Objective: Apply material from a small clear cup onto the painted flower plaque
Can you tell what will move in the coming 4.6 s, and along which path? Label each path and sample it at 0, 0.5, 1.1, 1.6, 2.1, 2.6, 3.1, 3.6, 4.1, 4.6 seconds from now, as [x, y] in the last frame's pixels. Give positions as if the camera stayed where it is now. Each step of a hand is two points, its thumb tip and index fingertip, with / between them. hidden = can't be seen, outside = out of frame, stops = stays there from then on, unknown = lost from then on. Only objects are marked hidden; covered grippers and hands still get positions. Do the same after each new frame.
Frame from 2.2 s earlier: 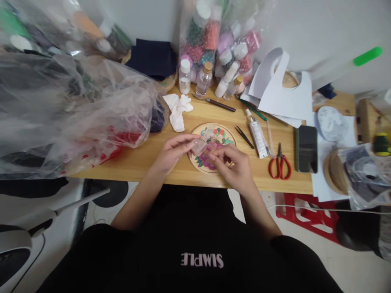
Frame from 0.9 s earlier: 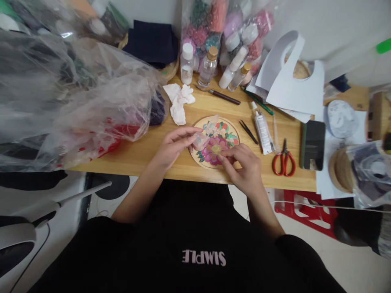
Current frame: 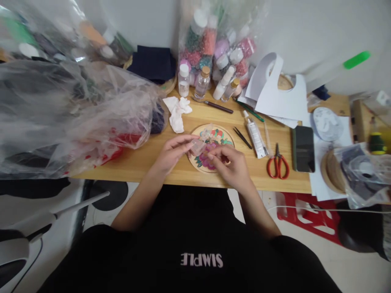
thin applicator stick: [207, 152] [211, 166] [210, 166] [211, 154] [203, 153] [214, 162] [212, 164] [213, 164] [204, 149] [205, 152]
right hand: [210, 155]/[210, 160] [213, 167]/[212, 170] [213, 167]/[212, 169] [214, 155]/[211, 159] [203, 155]/[203, 161] [217, 163]/[216, 166] [214, 165]/[213, 168] [217, 165]/[216, 168] [208, 152]/[206, 157] [208, 153]/[208, 159]

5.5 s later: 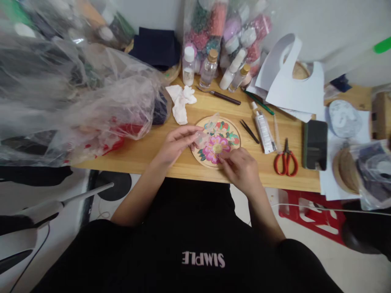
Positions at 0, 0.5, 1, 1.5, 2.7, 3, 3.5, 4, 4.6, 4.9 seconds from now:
thin applicator stick: [218, 159] [218, 159] [217, 148] [207, 146] [215, 163] [218, 161] [209, 143] [208, 146] [217, 165] [216, 164]
right hand: [221, 159]/[219, 161] [221, 159]/[221, 161] [219, 149]/[216, 154] [209, 148]/[208, 154] [216, 163]/[215, 167] [220, 162]/[219, 166] [213, 145]/[210, 149] [210, 148]/[210, 153] [219, 165]/[219, 169] [219, 165]/[218, 169]

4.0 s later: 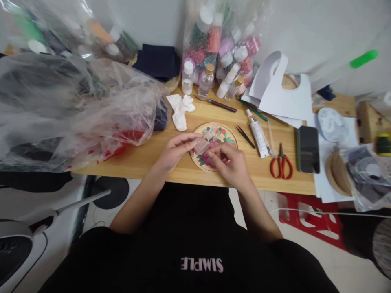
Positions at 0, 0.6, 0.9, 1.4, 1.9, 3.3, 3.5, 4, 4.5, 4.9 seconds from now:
thin applicator stick: [206, 151] [215, 169] [214, 168] [218, 167] [208, 150] [216, 170] [216, 170] [222, 162] [207, 150] [211, 152]
right hand: [208, 153]/[208, 158] [218, 170]/[217, 173] [217, 169]/[216, 173] [221, 168]/[219, 172] [210, 151]/[208, 156] [219, 170]/[218, 174] [219, 170]/[218, 173] [224, 162]/[222, 166] [210, 151]/[208, 155] [213, 154]/[213, 158]

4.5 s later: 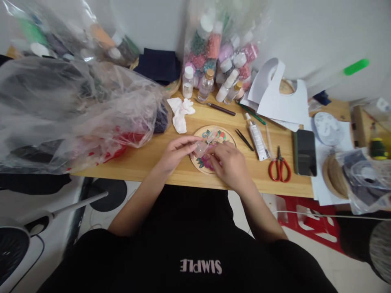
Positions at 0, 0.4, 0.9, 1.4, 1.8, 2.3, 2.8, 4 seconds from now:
thin applicator stick: [206, 152] [211, 155] [218, 170] [216, 171] [218, 166] [207, 152] [208, 156] [217, 166]
right hand: [210, 154]/[208, 158] [213, 156]/[213, 161] [220, 171]/[220, 174] [218, 171]/[217, 175] [221, 167]/[218, 171] [210, 154]/[208, 159] [210, 157]/[210, 163] [220, 168]/[219, 171]

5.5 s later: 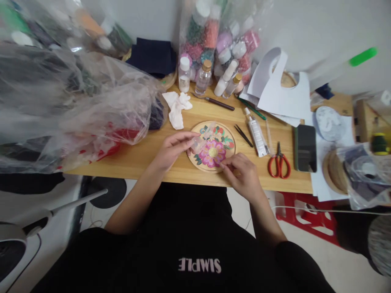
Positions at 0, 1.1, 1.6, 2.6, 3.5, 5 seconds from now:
thin applicator stick: [221, 164] [220, 157] [203, 150] [217, 164] [206, 148] [221, 166]
right hand: [222, 165]/[221, 169] [221, 158]/[218, 162] [204, 152]/[204, 158] [219, 165]/[219, 169] [210, 150]/[207, 154] [223, 167]/[222, 170]

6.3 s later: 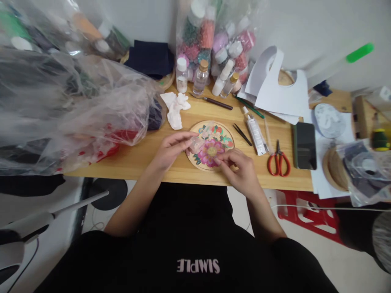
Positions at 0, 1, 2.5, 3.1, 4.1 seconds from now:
thin applicator stick: [214, 159] [216, 169] [216, 159] [218, 168] [204, 149]
right hand: [217, 160]/[217, 165] [220, 170]/[218, 173] [220, 161]/[218, 165] [222, 169]/[220, 173] [207, 150]/[204, 153]

